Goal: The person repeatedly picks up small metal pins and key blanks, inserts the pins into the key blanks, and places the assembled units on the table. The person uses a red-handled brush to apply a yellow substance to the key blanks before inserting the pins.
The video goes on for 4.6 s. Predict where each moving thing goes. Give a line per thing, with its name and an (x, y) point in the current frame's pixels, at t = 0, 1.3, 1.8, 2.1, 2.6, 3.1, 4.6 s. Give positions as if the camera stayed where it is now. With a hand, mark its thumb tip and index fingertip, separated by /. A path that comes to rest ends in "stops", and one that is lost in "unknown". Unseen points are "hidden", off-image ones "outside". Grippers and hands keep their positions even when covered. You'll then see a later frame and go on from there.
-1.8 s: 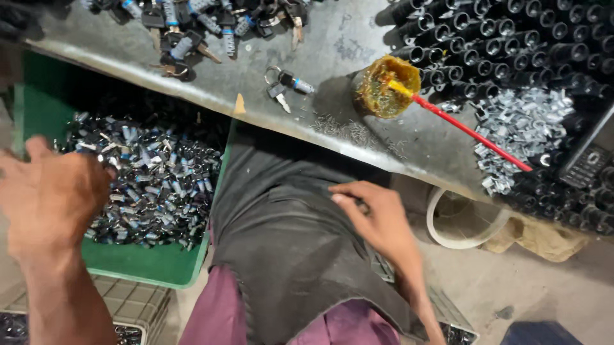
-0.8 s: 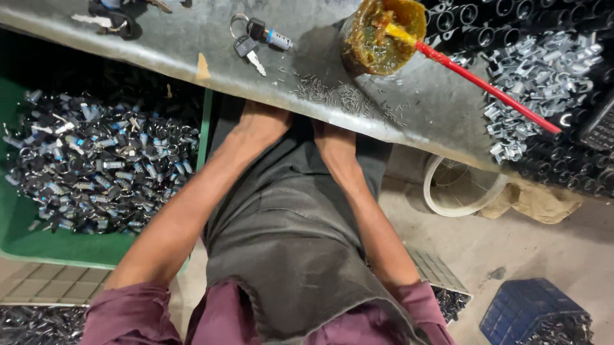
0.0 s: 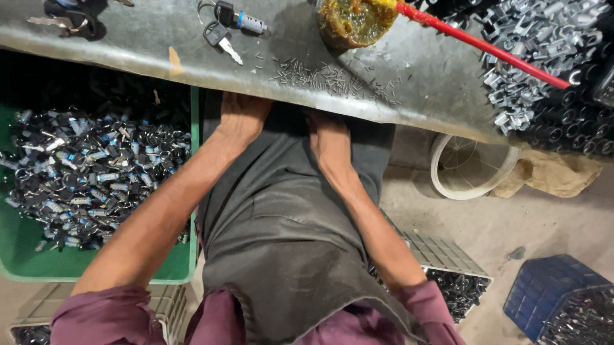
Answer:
lock cylinder with keys: (238, 20) (238, 20) (238, 20) (238, 20) (229, 5) outside (287, 168)
left hand: (288, 77)/(306, 36) (288, 72)/(285, 69) (264, 98)/(270, 77) (253, 126)/(251, 122) (253, 34)/(271, 19) (233, 7)/outside (279, 168)/(301, 157)
right hand: (275, 70)/(270, 48) (285, 92)/(286, 89) (269, 111)/(276, 96) (280, 107)/(280, 100) (309, 112)/(311, 110) (319, 158)/(324, 157) (301, 175)/(319, 155)

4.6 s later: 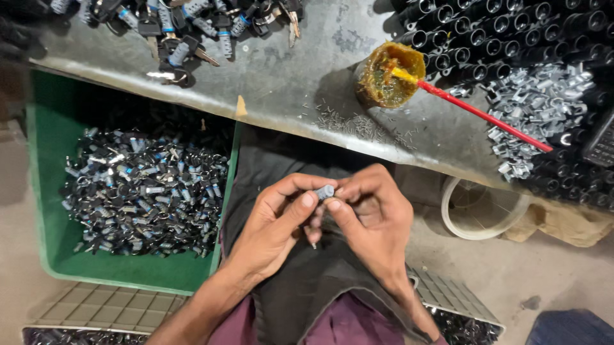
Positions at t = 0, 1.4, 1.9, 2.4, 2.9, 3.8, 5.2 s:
lock cylinder with keys: hidden hidden (175, 55) (323, 172) (329, 180) hidden hidden
lock cylinder with keys: (224, 39) (224, 39) (224, 39) (224, 39) (224, 39) (224, 39) (310, 165)
left hand: (312, 195)/(330, 187) (200, 153)/(188, 150) (180, 51)/(154, 53) (316, 178)/(327, 167) (318, 189)/(331, 176) (254, 180)/(256, 173) (302, 171)/(314, 157)
right hand: (329, 203)/(346, 187) (306, 153)/(307, 127) (311, 151)/(313, 141) (334, 179)/(344, 171) (379, 188)/(393, 144) (395, 171)/(386, 160) (319, 175)/(329, 168)

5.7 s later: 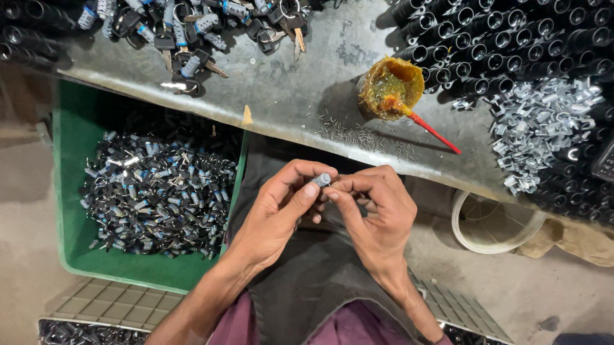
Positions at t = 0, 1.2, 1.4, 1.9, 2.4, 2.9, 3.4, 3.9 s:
red-handled brush: (428, 128) (500, 144) (507, 150) (491, 89) stops
lock cylinder with keys: (319, 183) (358, 121) (360, 124) hidden hidden hidden hidden hidden
lock cylinder with keys: (193, 64) (193, 64) (193, 64) (193, 64) (220, 72) (298, 154) (321, 177) (330, 190)
left hand: (315, 188)/(328, 177) (338, 122)/(351, 122) (342, 127)/(353, 128) (170, 161)/(163, 140) (239, 84)/(229, 67) (300, 154)/(313, 158) (320, 184)/(332, 169) (324, 197)/(340, 183)
right hand: (331, 190)/(339, 183) (518, 146)/(512, 142) (529, 150)/(522, 146) (321, 152)/(321, 126) (302, 146)/(305, 132) (349, 173)/(355, 170) (339, 184)/(347, 177) (340, 195)/(355, 185)

